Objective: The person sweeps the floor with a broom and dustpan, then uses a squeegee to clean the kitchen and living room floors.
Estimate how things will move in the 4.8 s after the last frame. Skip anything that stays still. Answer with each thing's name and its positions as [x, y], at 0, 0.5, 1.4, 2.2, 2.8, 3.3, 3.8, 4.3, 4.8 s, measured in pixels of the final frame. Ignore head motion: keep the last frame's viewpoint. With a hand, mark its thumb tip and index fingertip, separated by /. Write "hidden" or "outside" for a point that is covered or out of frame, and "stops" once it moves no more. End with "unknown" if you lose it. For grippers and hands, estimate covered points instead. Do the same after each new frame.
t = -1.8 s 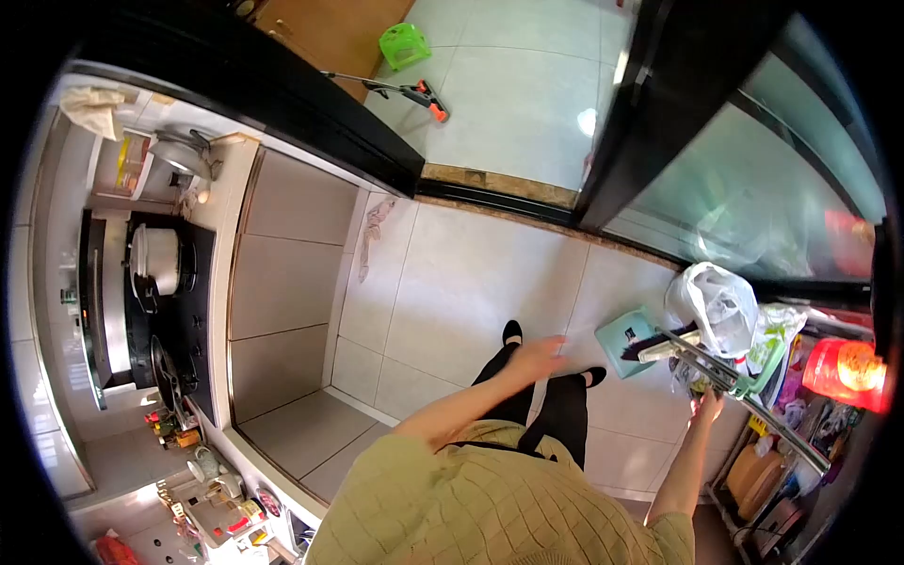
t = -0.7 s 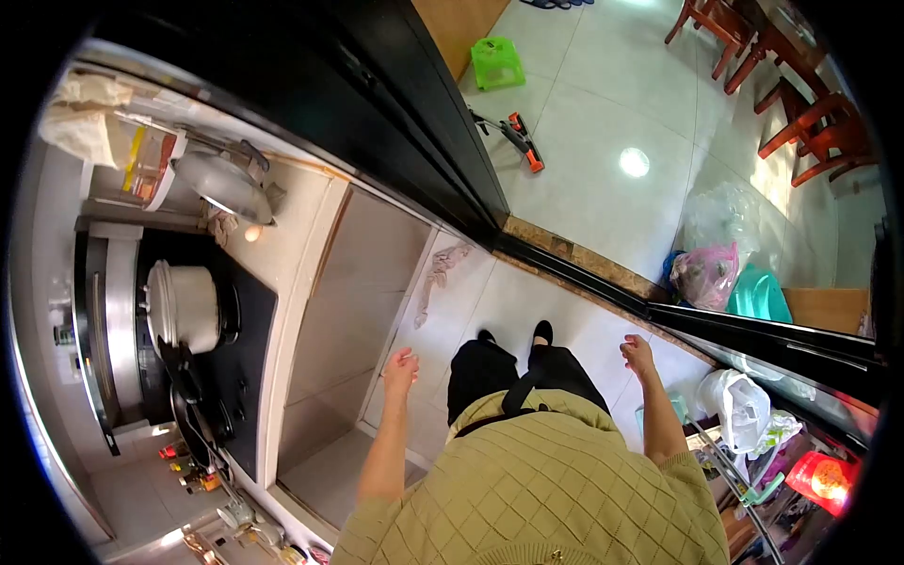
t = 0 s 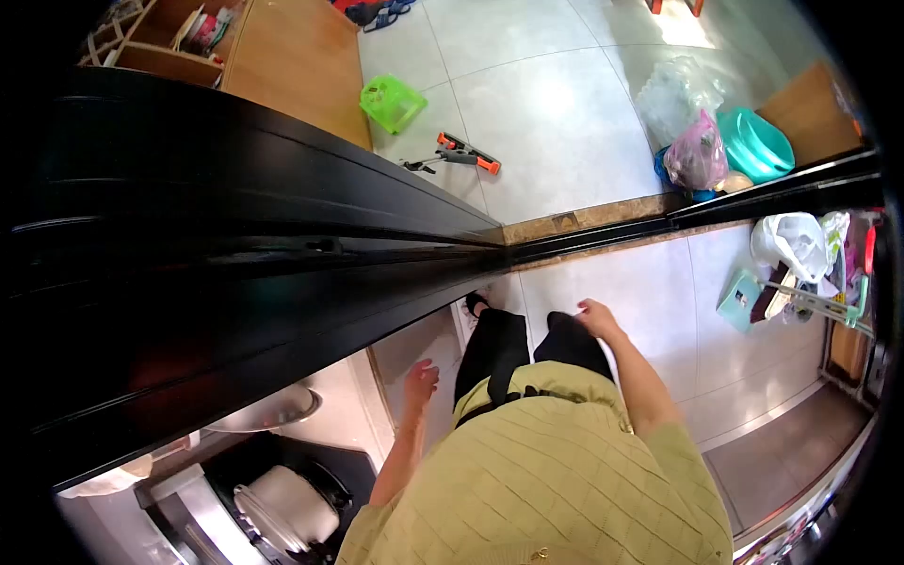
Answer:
squeegee mop with orange head and metal pole: [446, 155] [446, 155] [446, 155] [402, 87] [544, 204] [656, 313] [709, 277] [707, 272] [666, 298]
left hand: [436, 368]/[432, 359] [470, 381]/[466, 373] [470, 158]/[453, 159] [393, 39]/[392, 43] [667, 201]/[650, 176] [618, 409]/[616, 367] [750, 312]/[756, 278] [691, 292]/[701, 267] [611, 361]/[620, 328]
right hand: [580, 315]/[582, 305] [659, 364]/[661, 356] [657, 280]/[658, 276] [665, 216]/[665, 211] [622, 193]/[630, 174] [642, 328]/[645, 322] [711, 277]/[713, 272] [702, 276]/[704, 267] [659, 308]/[662, 301]

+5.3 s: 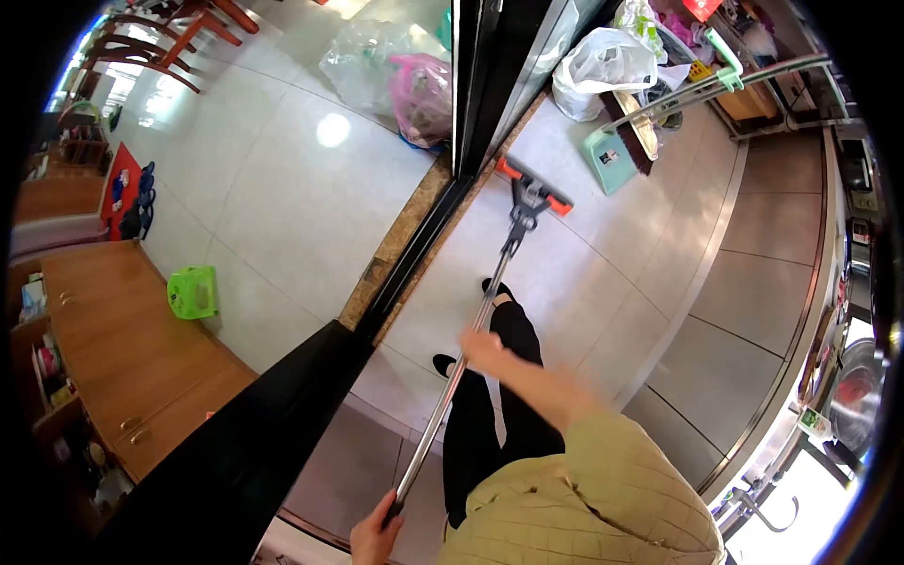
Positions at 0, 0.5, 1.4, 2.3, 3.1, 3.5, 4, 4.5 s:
squeegee mop with orange head and metal pole: [483, 314] [503, 343] [484, 528] hidden [508, 534] [523, 529] [602, 425] [489, 490]
left hand: [400, 520]/[390, 494] [419, 562]/[404, 546] outside unknown
right hand: [468, 351]/[467, 345] [486, 379]/[485, 374] [513, 527]/[506, 525] unknown

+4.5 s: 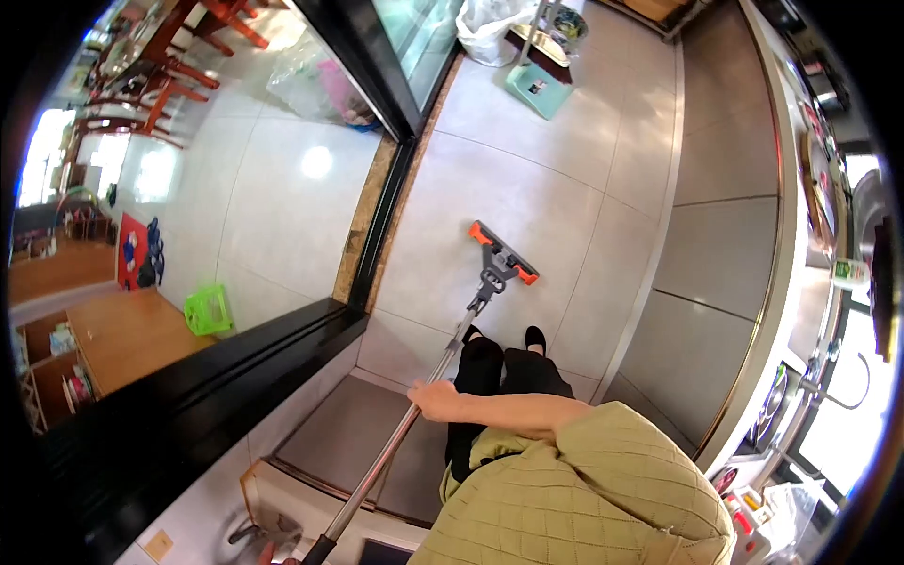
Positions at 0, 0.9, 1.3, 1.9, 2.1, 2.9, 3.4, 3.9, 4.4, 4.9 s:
squeegee mop with orange head and metal pole: [444, 367] [412, 325] [499, 282] [663, 175] [660, 196] [639, 244] [684, 101] [671, 135] [665, 76] [660, 29]
left hand: [278, 549]/[275, 560] [149, 471]/[136, 446] [249, 472]/[240, 449] [671, 277]/[651, 253] [634, 330]/[616, 297] [566, 391]/[542, 379] [707, 159]/[684, 154] [695, 230]/[671, 226] [703, 134]/[684, 138] [692, 64]/[676, 62]
right hand: [427, 402]/[420, 393] [364, 357]/[361, 350] [460, 314]/[459, 306] [649, 188]/[643, 170] [637, 226]/[634, 213] [591, 290]/[600, 281] [654, 122]/[665, 118] [645, 168]/[654, 159] [644, 109]/[650, 99] [645, 48]/[649, 43]

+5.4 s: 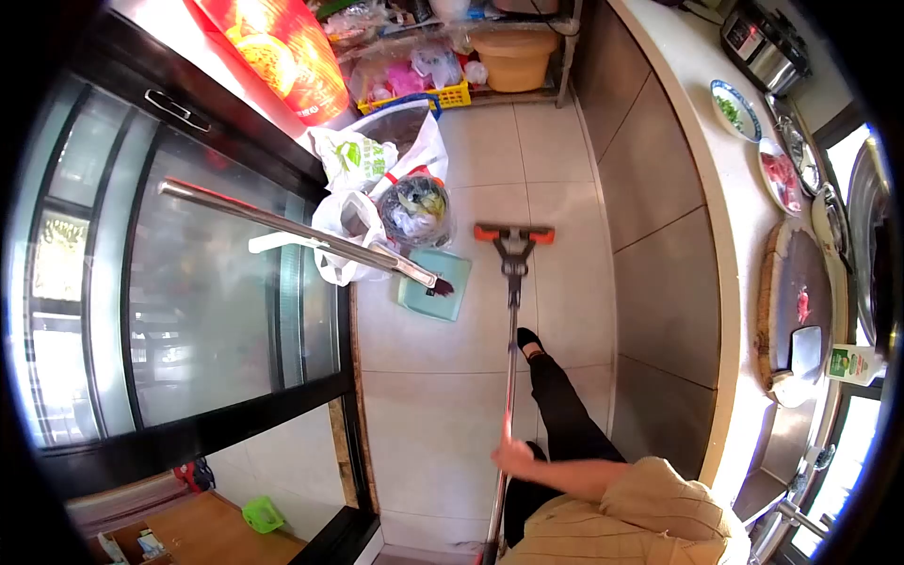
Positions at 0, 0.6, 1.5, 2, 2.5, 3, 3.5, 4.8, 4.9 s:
squeegee mop with orange head and metal pole: [511, 367] [498, 188] [468, 509] [384, 546] [406, 542] outside [469, 439] [534, 414] [541, 372]
left hand: [492, 531]/[480, 516] [529, 309]/[516, 307] outside outside outside outside [435, 562]/[437, 545] outside/[477, 552] [496, 538]/[491, 522]
right hand: [497, 445]/[512, 409] [496, 226]/[502, 204] [454, 526]/[467, 523] [391, 544]/[399, 541] [398, 539]/[401, 539] outside/[446, 560] [462, 461]/[481, 434] [508, 449]/[513, 450] [520, 404]/[524, 406]

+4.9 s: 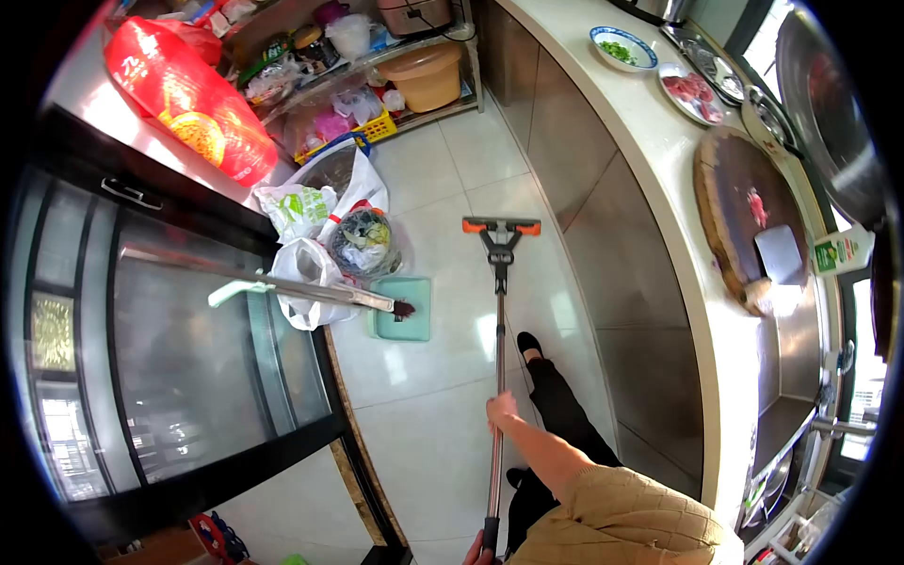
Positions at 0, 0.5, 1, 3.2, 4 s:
squeegee mop with orange head and metal pole: [500, 360] [504, 182] [509, 207] hidden hidden
left hand: [491, 535]/[486, 520] [545, 297]/[533, 291] [548, 337]/[532, 330] unknown
right hand: [492, 398]/[498, 399] [504, 210]/[514, 202] [509, 234]/[518, 218] unknown

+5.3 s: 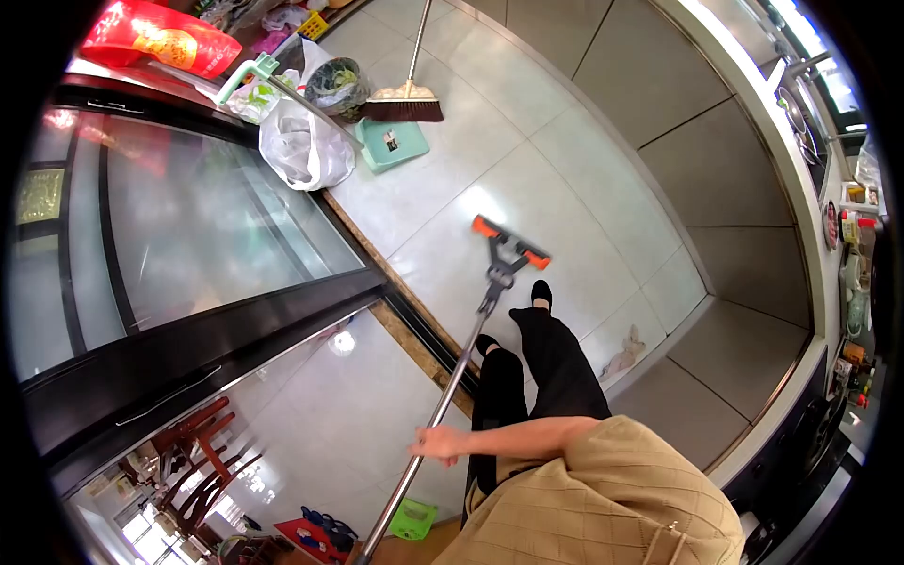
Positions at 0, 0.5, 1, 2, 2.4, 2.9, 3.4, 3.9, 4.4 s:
squeegee mop with orange head and metal pole: hidden [556, 304] [517, 332] [425, 391] [462, 426] [451, 415] [428, 400] [418, 377] [378, 411]

